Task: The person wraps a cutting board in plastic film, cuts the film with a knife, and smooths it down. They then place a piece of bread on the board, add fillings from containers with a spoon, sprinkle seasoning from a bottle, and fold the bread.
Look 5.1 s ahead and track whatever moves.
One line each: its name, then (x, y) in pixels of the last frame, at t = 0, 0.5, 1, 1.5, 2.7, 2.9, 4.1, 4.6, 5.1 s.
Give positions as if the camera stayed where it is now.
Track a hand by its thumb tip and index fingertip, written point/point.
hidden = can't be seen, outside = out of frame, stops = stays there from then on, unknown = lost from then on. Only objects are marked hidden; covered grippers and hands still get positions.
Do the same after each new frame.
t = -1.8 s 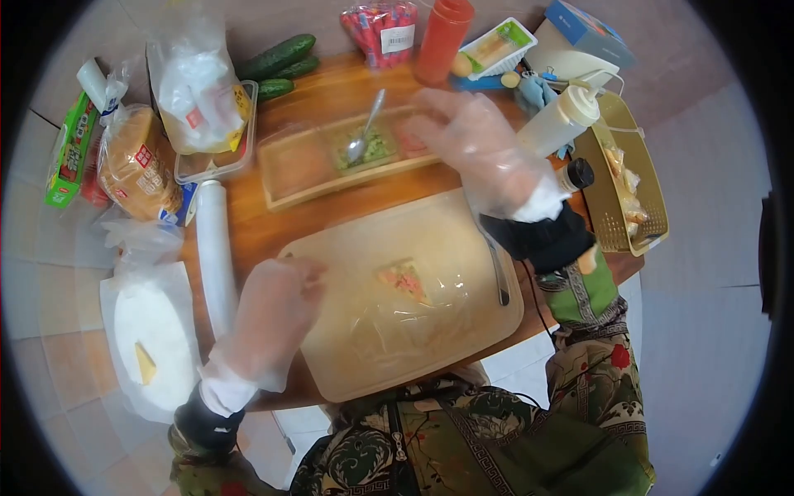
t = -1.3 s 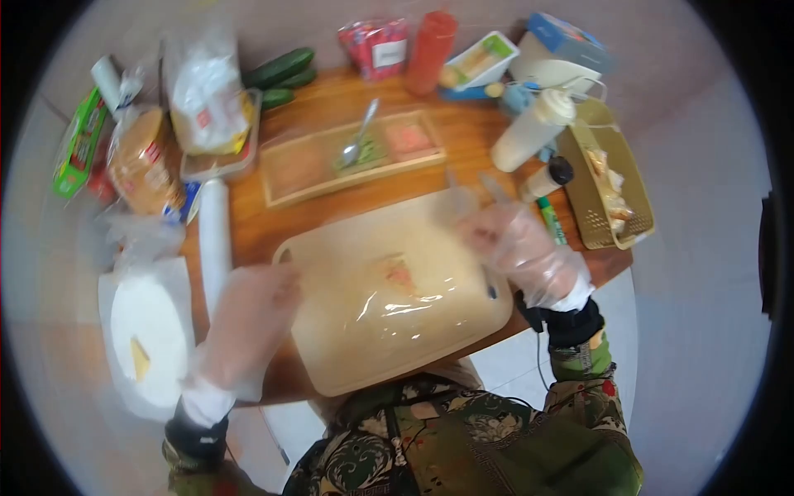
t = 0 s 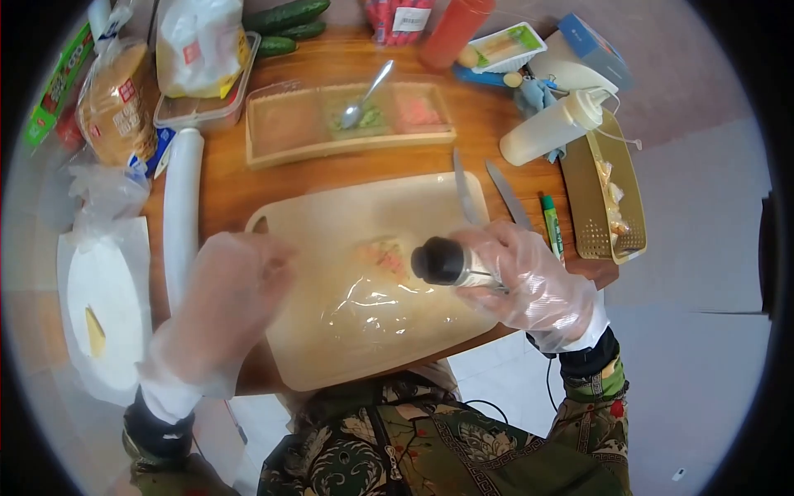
seasoning shaker with black cap: (457, 264) (426, 257) (421, 259) (423, 260) (466, 246) (553, 208) (564, 190) stops
steel table knife: (470, 211) (470, 211) (470, 211) (470, 211) (470, 211) (470, 211) (480, 223) (481, 225) (506, 219)
white squeeze bottle cap: (586, 108) (586, 108) (586, 108) (586, 108) (586, 108) (586, 108) (586, 108) (585, 106) (569, 106)
left hand: (281, 275)/(280, 254) (260, 286)/(264, 263) (263, 292)/(265, 266) (264, 292)/(266, 265) (287, 279)/(289, 257) (294, 270)/(298, 249) (462, 169)/(456, 160) (592, 116)/(580, 85) (581, 125)/(569, 97)
right hand: (467, 291)/(459, 235) (442, 284)/(431, 232) (439, 285)/(430, 239) (439, 290)/(430, 244) (463, 280)/(468, 228) (532, 229)/(544, 191) (478, 240)/(484, 249) (490, 246)/(494, 249) (512, 254)/(522, 255)

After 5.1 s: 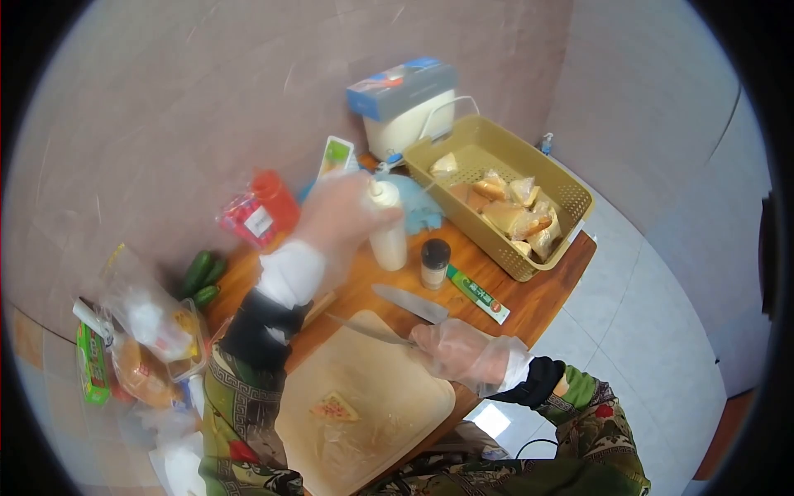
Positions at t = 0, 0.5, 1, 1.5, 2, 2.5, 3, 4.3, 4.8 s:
steel table knife: (387, 337) (392, 345) (388, 319) (291, 408) (279, 428) (285, 432) (293, 433) (362, 401) (362, 400)
white squeeze bottle cap: (383, 195) (378, 175) (236, 277) (217, 373) (216, 395) (225, 396) (230, 390) (255, 384) (259, 381)
left hand: (390, 212)/(370, 194) (393, 190)/(381, 184) (202, 258)/(245, 257) (180, 382)/(210, 359) (188, 415)/(218, 376) (204, 414)/(223, 381) (209, 406)/(223, 381) (228, 390)/(255, 371) (227, 392)/(252, 371)
right hand: (418, 352)/(428, 347) (428, 355)/(428, 351) (439, 342)/(427, 324) (367, 410)/(329, 400) (350, 426)/(312, 419) (350, 431)/(311, 421) (354, 432)/(328, 420) (427, 399)/(396, 397) (427, 397)/(398, 397)

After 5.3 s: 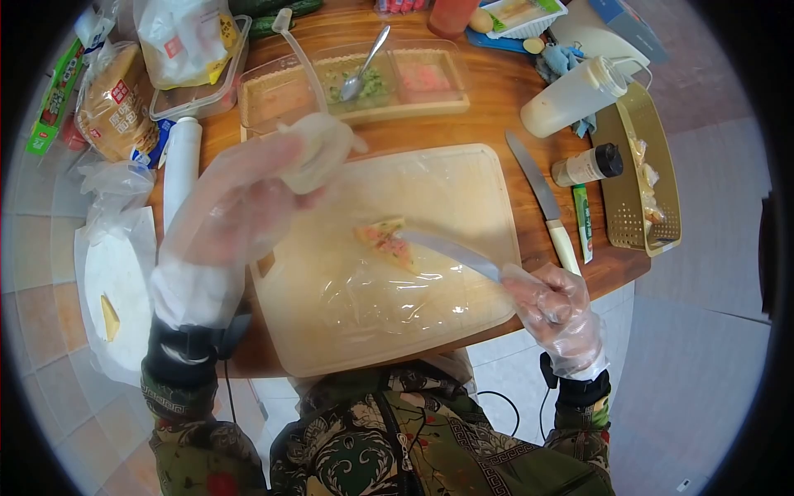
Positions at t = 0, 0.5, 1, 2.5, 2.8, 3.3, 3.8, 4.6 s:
steel table knife: (473, 260) (463, 262) (475, 269) (483, 286) (481, 285) (496, 280) (473, 260) (466, 262)
left hand: (255, 140)/(316, 130) (251, 145)/(308, 132) (257, 149)/(311, 133) (263, 143)/(327, 133) (268, 140)/(330, 130) (276, 135)/(336, 129) (261, 138)/(320, 129) (261, 148)/(311, 138)
right hand: (521, 300)/(506, 279) (511, 299)/(495, 281) (519, 304)/(504, 285) (524, 314)/(512, 298) (521, 313)/(510, 297) (528, 312)/(523, 296) (519, 289)/(507, 271) (513, 284)/(498, 271)

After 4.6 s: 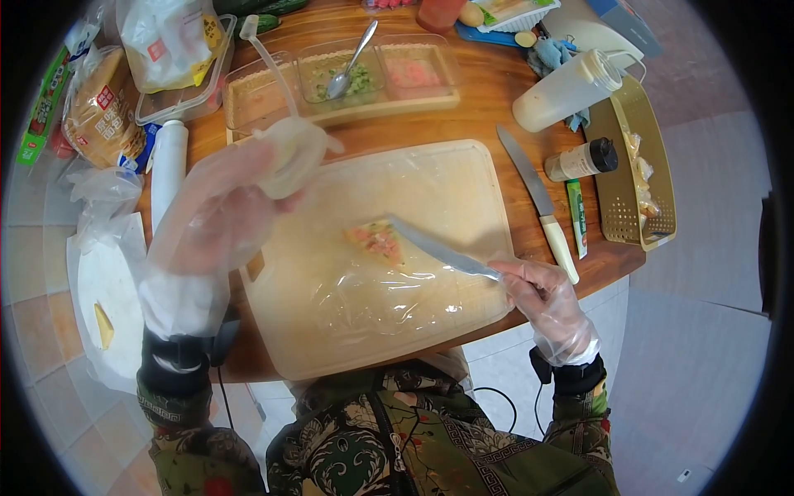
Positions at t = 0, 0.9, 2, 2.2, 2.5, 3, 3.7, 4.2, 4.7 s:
steel table knife: (459, 260) (466, 255) (556, 148) (521, 184) (486, 191) (464, 184) (484, 193) (468, 155) (468, 155)
white squeeze bottle cap: (293, 156) (294, 159) (326, 81) (437, 38) (558, 34) (652, 55) (616, 68) stops
left hand: (244, 152)/(296, 139) (250, 144)/(315, 136) (266, 61)/(322, 62) (395, 17)/(417, 42) (555, 24)/(544, 36) (671, 83)/(646, 69) (623, 96)/(609, 54) (536, 59)/outside (87, 298)/(81, 297)
right hand: (507, 282)/(491, 269) (520, 286)/(508, 267) (582, 203)/(582, 176) (558, 232)/(555, 202) (515, 231)/(521, 199) (493, 248)/(507, 212) (512, 276)/(515, 245) (519, 238)/(511, 210) (281, 307)/(227, 296)

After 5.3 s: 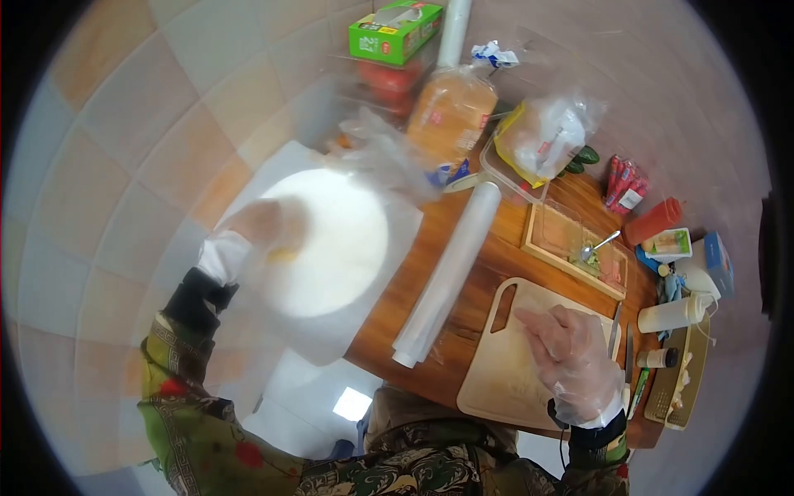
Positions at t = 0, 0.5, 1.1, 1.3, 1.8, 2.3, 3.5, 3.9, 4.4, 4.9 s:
plain triangular bread slice: (283, 252) (279, 226) (619, 373) (618, 370) (602, 360) (597, 353) (573, 349) stops
left hand: (295, 246)/(281, 233) (289, 229)/(278, 213) (601, 370)/(618, 377) (604, 361)/(626, 369) (598, 345)/(585, 332) (594, 345)/(585, 337) (578, 314)/(563, 305) (580, 313)/(562, 304) (570, 317)/(562, 309) (571, 329)/(557, 319)
right hand: (536, 329)/(524, 304) (564, 341)/(560, 324) (641, 359)/(626, 339) (640, 360)/(626, 345) (610, 353)/(601, 342) (605, 352)/(598, 344) (581, 349)/(577, 344) stops

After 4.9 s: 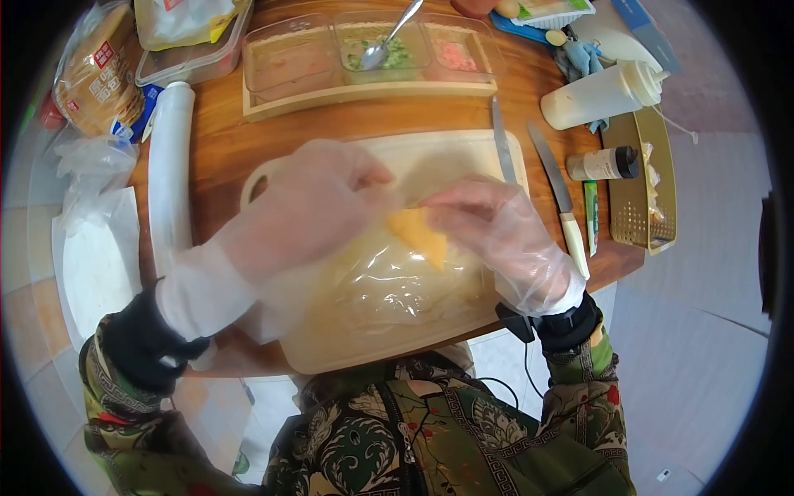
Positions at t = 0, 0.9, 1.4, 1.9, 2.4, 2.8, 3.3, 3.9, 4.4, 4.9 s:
left hand: (391, 196)/(371, 182) (416, 207)/(387, 195) (404, 207)/(381, 203) (375, 254)/(388, 191) (372, 266)/(405, 212) (370, 264)/(406, 219) (375, 255)/(408, 220) (362, 246)/(395, 217) (344, 232)/(366, 203) (387, 224)/(379, 212)
right hand: (435, 220)/(426, 213) (440, 212)/(433, 203) (444, 278)/(464, 188) (455, 281)/(473, 190) (458, 281)/(465, 214) (460, 268)/(453, 233) (457, 266)/(449, 237) (446, 263)/(432, 231) (444, 255)/(437, 233) (440, 244)/(430, 229)

